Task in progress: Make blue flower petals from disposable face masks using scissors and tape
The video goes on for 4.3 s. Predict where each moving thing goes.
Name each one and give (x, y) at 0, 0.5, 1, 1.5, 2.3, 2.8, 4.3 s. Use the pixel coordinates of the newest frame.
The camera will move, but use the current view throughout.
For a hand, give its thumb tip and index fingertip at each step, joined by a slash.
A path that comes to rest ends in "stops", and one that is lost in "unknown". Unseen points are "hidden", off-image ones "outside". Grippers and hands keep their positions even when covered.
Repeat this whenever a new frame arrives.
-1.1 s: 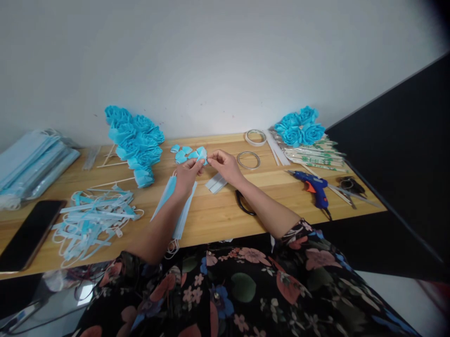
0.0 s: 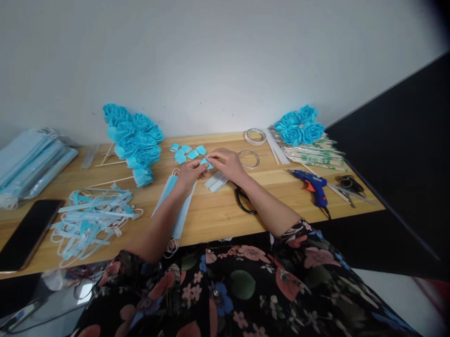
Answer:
thin roll of white tape: (248, 159) (248, 159) (248, 159) (248, 159) (248, 159) (248, 159) (223, 165)
left hand: (211, 163)/(207, 169) (209, 161)/(205, 166) (208, 158)/(205, 165) (207, 158)/(204, 166) (208, 159)/(205, 164) (203, 158)/(202, 164) (205, 157)/(204, 158)
right hand: (207, 159)/(205, 160) (210, 159)/(201, 161) (211, 159)/(200, 161) (210, 152)/(212, 164) (208, 160)/(210, 162) (230, 133)/(228, 141) (238, 169)/(232, 165)

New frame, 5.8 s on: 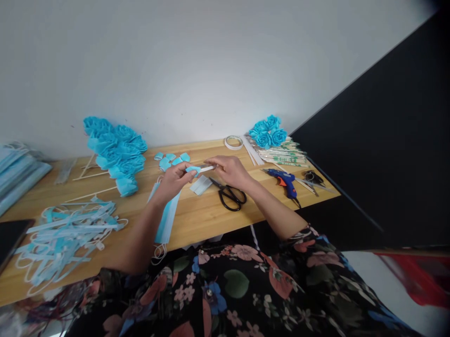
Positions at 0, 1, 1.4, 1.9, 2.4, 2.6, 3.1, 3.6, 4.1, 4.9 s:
folded blue mask petal: (193, 170) (182, 162) (177, 158) (177, 161) (178, 161) (178, 161) (177, 161) (176, 158) (176, 160) (185, 167)
thin roll of white tape: (203, 168) (199, 160) (196, 158) (198, 161) (198, 163) (198, 162) (196, 162) (196, 159) (197, 160) (205, 168)
black scissors: (229, 195) (226, 193) (238, 182) (227, 190) (224, 185) (228, 183) (229, 185) (239, 179) (235, 183) (237, 168)
small piece of white tape: hidden hidden hidden hidden hidden hidden hidden hidden (220, 155) (227, 140)
left hand: (200, 172)/(196, 175) (186, 161)/(184, 165) (180, 158)/(178, 162) (181, 160)/(179, 166) (183, 161)/(180, 167) (182, 161)/(179, 166) (180, 160)/(178, 167) (180, 158)/(176, 165) (180, 159)/(177, 166) (189, 167)/(188, 171)
right hand: (217, 167)/(202, 163) (229, 199)/(227, 191) (235, 187)/(225, 171) (244, 177)/(200, 184) (228, 165)/(203, 176) (230, 165)/(209, 174) (228, 167)/(209, 177) (249, 165)/(220, 170) (235, 169)/(217, 173) (219, 167)/(221, 159)

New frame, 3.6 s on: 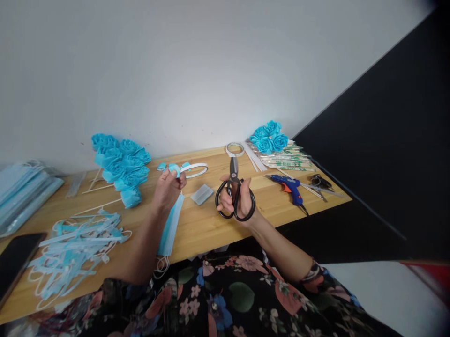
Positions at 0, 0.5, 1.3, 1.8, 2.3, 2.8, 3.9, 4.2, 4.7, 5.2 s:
folded blue mask petal: (175, 170) (175, 172) (184, 178) (184, 178) (188, 180) (189, 181) (195, 184) (194, 182) (189, 179) (183, 175)
thin roll of white tape: (194, 170) (195, 172) (204, 179) (202, 181) (206, 184) (204, 181) (204, 181) (204, 178) (203, 175) (197, 171)
black scissors: (235, 191) (232, 195) (235, 178) (232, 181) (230, 182) (229, 179) (222, 185) (229, 182) (235, 175) (225, 198)
small piece of white tape: hidden (217, 165) (225, 150) (215, 154) (211, 157) (211, 155) (204, 162) (216, 153) (228, 147) (205, 176)
left hand: (179, 170)/(175, 176) (179, 171)/(177, 178) (188, 179)/(187, 182) (186, 179)/(185, 183) (191, 179)/(191, 182) (193, 181)/(192, 185) (201, 187)/(200, 186) (199, 184)/(197, 185) (192, 178)/(190, 185) (187, 175)/(187, 179)
right hand: (246, 174)/(219, 180) (232, 179)/(216, 183) (218, 177)/(220, 168) (214, 182)/(215, 168) (213, 185)/(213, 173) (214, 184)/(212, 173) (216, 186)/(209, 174) (218, 179)/(215, 168) (228, 170)/(222, 165) (224, 188)/(207, 196)

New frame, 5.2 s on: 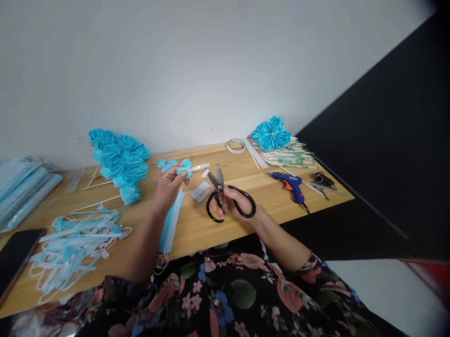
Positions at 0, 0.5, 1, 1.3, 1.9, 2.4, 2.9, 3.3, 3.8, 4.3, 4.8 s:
thin roll of white tape: (198, 168) (199, 170) (198, 170) (197, 170) (199, 170) (196, 167) (201, 170) (203, 177) (224, 157) stops
black scissors: (226, 197) (221, 199) (222, 197) (222, 198) (220, 202) (236, 182) (235, 189) stops
small piece of white tape: (205, 173) (203, 172) (204, 169) (204, 169) (202, 173) (222, 158) (224, 169) stops
right hand: (225, 186)/(208, 193) (219, 184)/(204, 195) (219, 184)/(202, 193) (218, 181)/(199, 196) (219, 189)/(199, 201) (230, 179)/(229, 176) (244, 173)/(241, 174) (208, 177)/(201, 179) (229, 156)/(223, 155) (230, 167)/(225, 167) (230, 167)/(225, 166)

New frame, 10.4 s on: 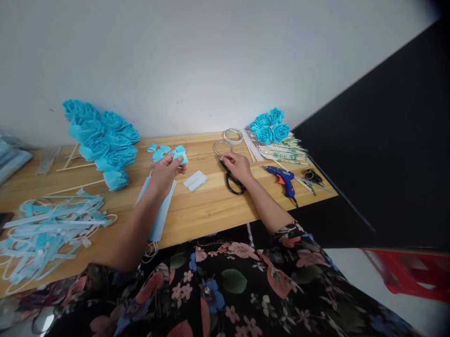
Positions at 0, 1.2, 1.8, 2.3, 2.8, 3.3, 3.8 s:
folded blue mask petal: (181, 157) (181, 158) (181, 157) (181, 158) (186, 163) stops
small piece of white tape: (222, 158) (225, 153) (222, 154) (218, 153) (191, 159) stops
left hand: (185, 157)/(182, 162) (186, 157)/(182, 161) (186, 158)/(183, 162) (186, 158)/(184, 164) (190, 160)/(186, 168) stops
right hand: (224, 158)/(220, 157) (227, 152)/(224, 153) (224, 153)/(220, 157) (220, 153)/(217, 154) (197, 159)/(190, 158) (199, 162)/(191, 162) (198, 163)/(190, 163)

